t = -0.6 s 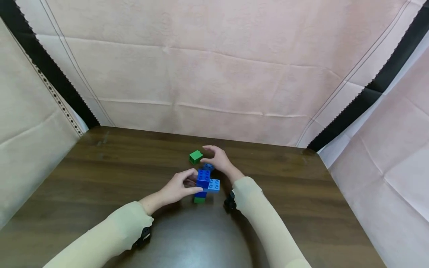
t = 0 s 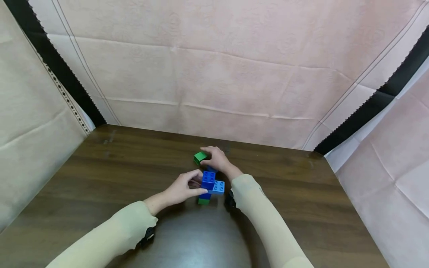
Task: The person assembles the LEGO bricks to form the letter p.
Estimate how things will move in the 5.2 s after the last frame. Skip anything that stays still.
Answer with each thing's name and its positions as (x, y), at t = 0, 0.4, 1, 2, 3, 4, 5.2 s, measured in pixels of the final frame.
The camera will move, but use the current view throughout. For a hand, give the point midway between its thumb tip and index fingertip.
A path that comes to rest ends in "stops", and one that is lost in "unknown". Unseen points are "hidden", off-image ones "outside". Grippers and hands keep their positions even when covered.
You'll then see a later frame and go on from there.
green square LEGO brick: (200, 158) (200, 158) (210, 149) (223, 152) (231, 164) (229, 170) (227, 173)
right hand: (198, 155) (198, 157) (208, 150) (219, 152) (227, 164) (224, 171) (223, 171)

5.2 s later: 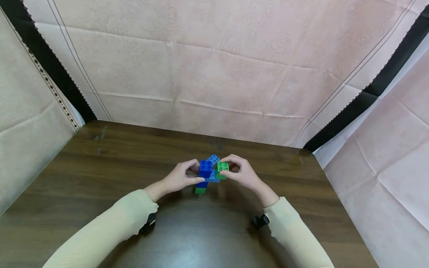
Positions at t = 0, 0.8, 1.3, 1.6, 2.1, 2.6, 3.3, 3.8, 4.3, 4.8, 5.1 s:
light blue long LEGO brick: (212, 159) (212, 159) (212, 159) (212, 159) (213, 162) (217, 158) (223, 152) (227, 150) (227, 149) (221, 151) (217, 156)
right hand: (219, 167) (224, 154) (216, 156) (211, 159) (211, 163) (217, 160) (222, 153) (225, 150) (226, 148) (220, 151) (216, 155)

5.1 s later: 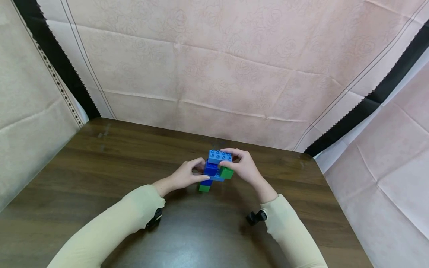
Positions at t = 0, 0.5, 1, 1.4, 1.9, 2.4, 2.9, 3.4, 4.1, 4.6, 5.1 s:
right hand: (219, 156) (218, 159) (218, 161) (218, 159) (213, 159) (216, 160) (223, 161) (218, 159) (210, 160) (221, 161) (220, 162)

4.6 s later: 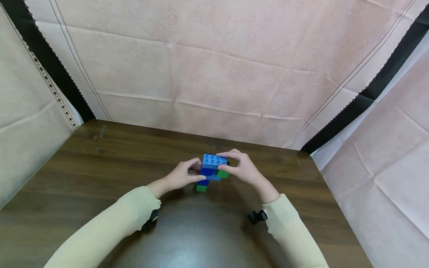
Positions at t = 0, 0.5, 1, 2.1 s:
green square LEGO brick: (223, 173) (222, 174) (225, 171) (228, 161)
light blue long LEGO brick: (214, 161) (214, 161) (217, 156) (219, 151)
left hand: (203, 173) (202, 176) (199, 182) (206, 184)
right hand: (216, 161) (216, 161) (220, 158) (226, 150)

